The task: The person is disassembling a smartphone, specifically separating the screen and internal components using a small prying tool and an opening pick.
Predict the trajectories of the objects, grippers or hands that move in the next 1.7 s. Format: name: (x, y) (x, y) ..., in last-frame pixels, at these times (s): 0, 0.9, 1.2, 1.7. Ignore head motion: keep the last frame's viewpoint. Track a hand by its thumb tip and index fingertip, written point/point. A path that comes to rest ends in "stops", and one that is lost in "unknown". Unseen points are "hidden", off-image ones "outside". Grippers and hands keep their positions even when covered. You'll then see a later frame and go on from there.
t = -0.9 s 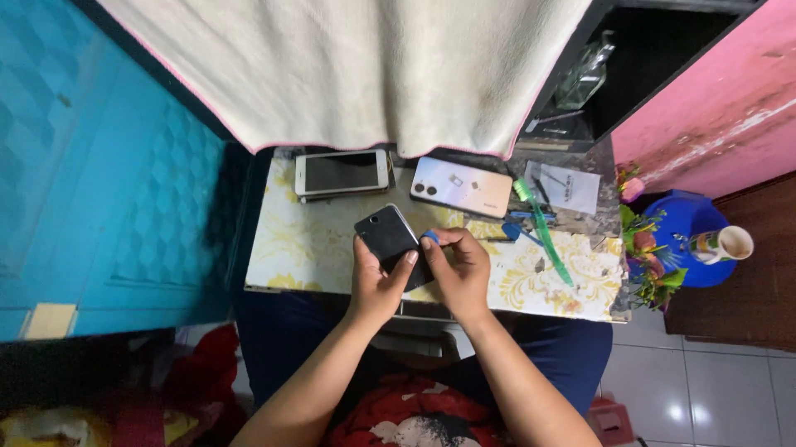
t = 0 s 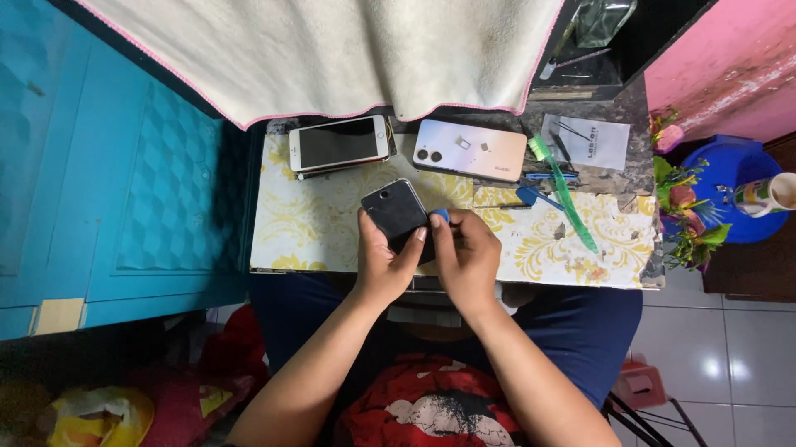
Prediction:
blue opening pick: (440, 216) (437, 202) (439, 202) (478, 209)
left hand: (427, 229)/(404, 211) (425, 230)/(404, 207) (425, 231)/(404, 209) (409, 216)/(383, 198)
right hand: (438, 218)/(438, 223) (440, 206)/(435, 217) (440, 208)/(436, 216) (487, 211)/(472, 219)

